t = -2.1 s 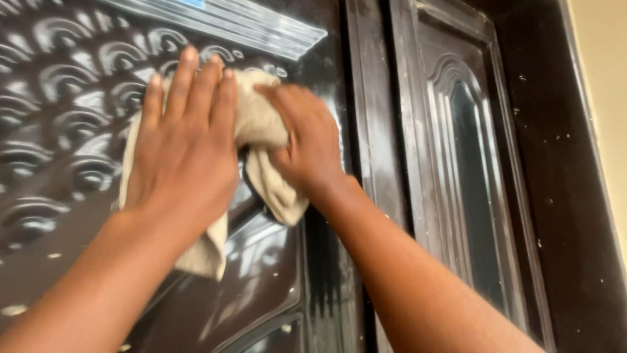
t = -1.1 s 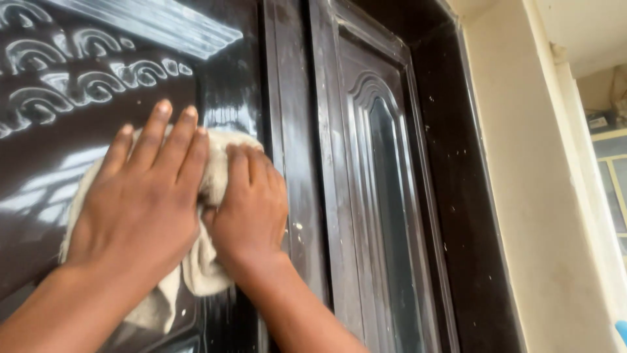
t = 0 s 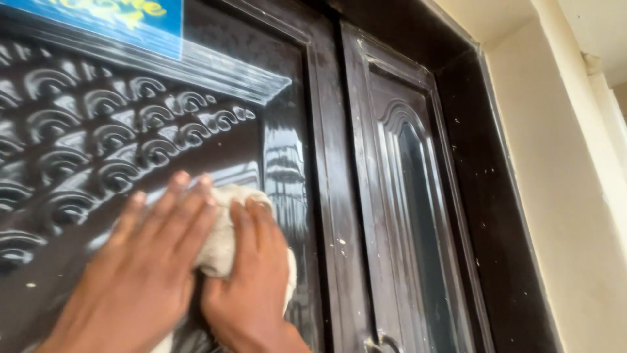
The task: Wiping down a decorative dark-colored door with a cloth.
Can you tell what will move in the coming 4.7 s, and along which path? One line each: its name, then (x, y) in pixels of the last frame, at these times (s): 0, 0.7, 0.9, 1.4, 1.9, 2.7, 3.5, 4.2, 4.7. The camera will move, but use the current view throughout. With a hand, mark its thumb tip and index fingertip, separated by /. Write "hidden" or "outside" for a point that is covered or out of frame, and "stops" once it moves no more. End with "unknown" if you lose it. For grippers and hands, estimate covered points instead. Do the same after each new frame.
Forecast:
cream cleaning cloth: (211, 265) (78, 129) (13, 235) outside outside outside outside outside outside
left hand: (181, 253)/(201, 199) (45, 90)/(41, 29) outside outside outside outside outside outside outside
right hand: (219, 253)/(238, 201) (68, 102)/(79, 21) (13, 217)/(32, 123) outside outside outside outside outside outside

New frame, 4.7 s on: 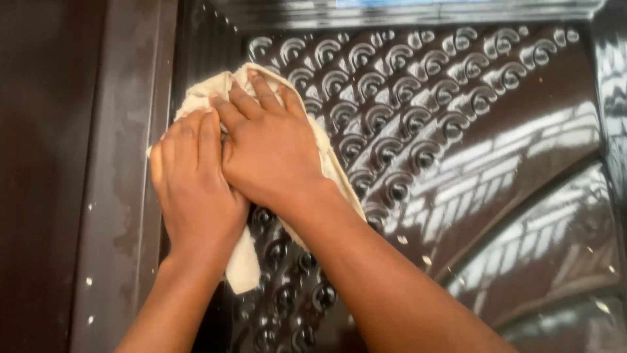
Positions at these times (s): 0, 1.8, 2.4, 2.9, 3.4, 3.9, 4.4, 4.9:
cream cleaning cloth: (250, 162) (335, 126) (310, 286) (369, 100) (383, 106) (390, 247) (411, 126) (414, 97)
left hand: (228, 145)/(215, 110) (320, 95)/(329, 74) (311, 285)/(302, 239) unknown
right hand: (232, 133)/(221, 94) (346, 55)/(350, 62) (310, 264)/(302, 210) (395, 35)/(400, 51) (413, 43)/(416, 43) (413, 211)/(409, 172) (439, 80)/(435, 53) (464, 36)/(467, 44)

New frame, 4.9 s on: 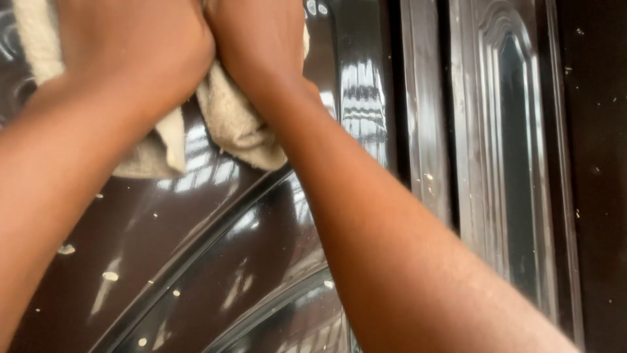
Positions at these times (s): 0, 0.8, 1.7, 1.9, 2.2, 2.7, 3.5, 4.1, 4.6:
cream cleaning cloth: (171, 54) (193, 328) (290, 122) (285, 166) (275, 257) (163, 323) (84, 184) outside (42, 88)
right hand: outside/(229, 6) (253, 279)/(253, 238) (353, 82)/(357, 47) (353, 124)/(355, 93) (336, 216)/(338, 188) (201, 251)/(191, 204) (143, 114)/(127, 63) (59, 306)/(53, 249) outside

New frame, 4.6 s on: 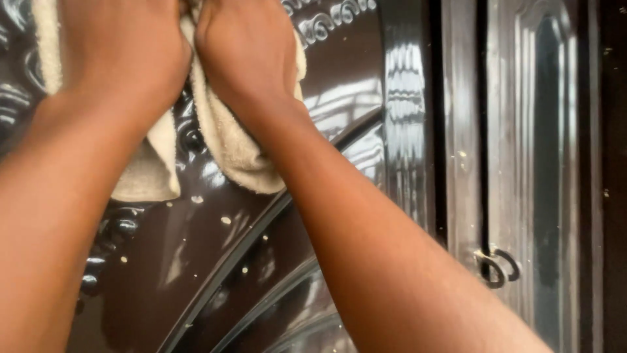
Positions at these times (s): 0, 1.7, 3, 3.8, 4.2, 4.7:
cream cleaning cloth: (176, 74) (121, 36) (128, 52) (127, 221) (157, 163) (199, 61)
right hand: outside outside outside (140, 163)/(149, 102) (168, 99)/(166, 33) outside

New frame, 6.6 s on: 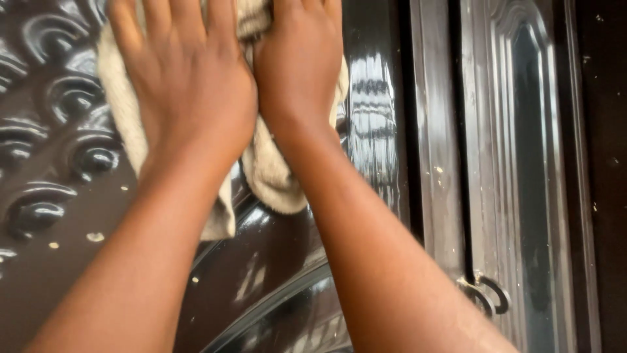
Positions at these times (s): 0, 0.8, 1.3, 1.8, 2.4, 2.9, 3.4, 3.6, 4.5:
cream cleaning cloth: (225, 88) (224, 194) (202, 57) (190, 102) (149, 200) (133, 172) (114, 141) (68, 214) outside
left hand: (210, 42)/outside (214, 165)/(228, 107) outside/(155, 3) (168, 41)/(173, 11) (113, 157)/(107, 112) unknown
right hand: (281, 26)/outside (284, 145)/(269, 96) unknown

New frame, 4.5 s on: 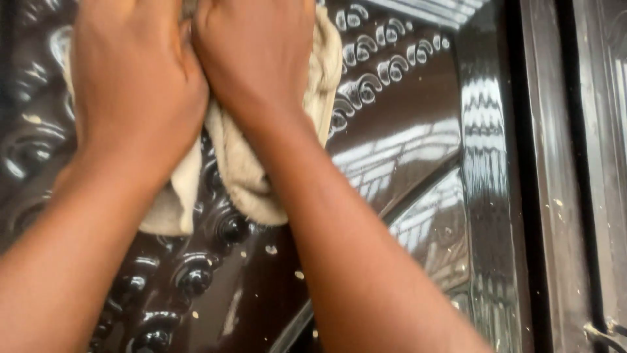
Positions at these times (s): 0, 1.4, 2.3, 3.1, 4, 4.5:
cream cleaning cloth: (206, 98) (270, 78) (318, 227) (356, 134) (282, 132) (230, 111)
left hand: (165, 34)/(182, 5) (273, 33)/outside (330, 235)/(306, 167) (359, 112)/(370, 70) (241, 98)/(262, 35) (174, 87)/(197, 50)

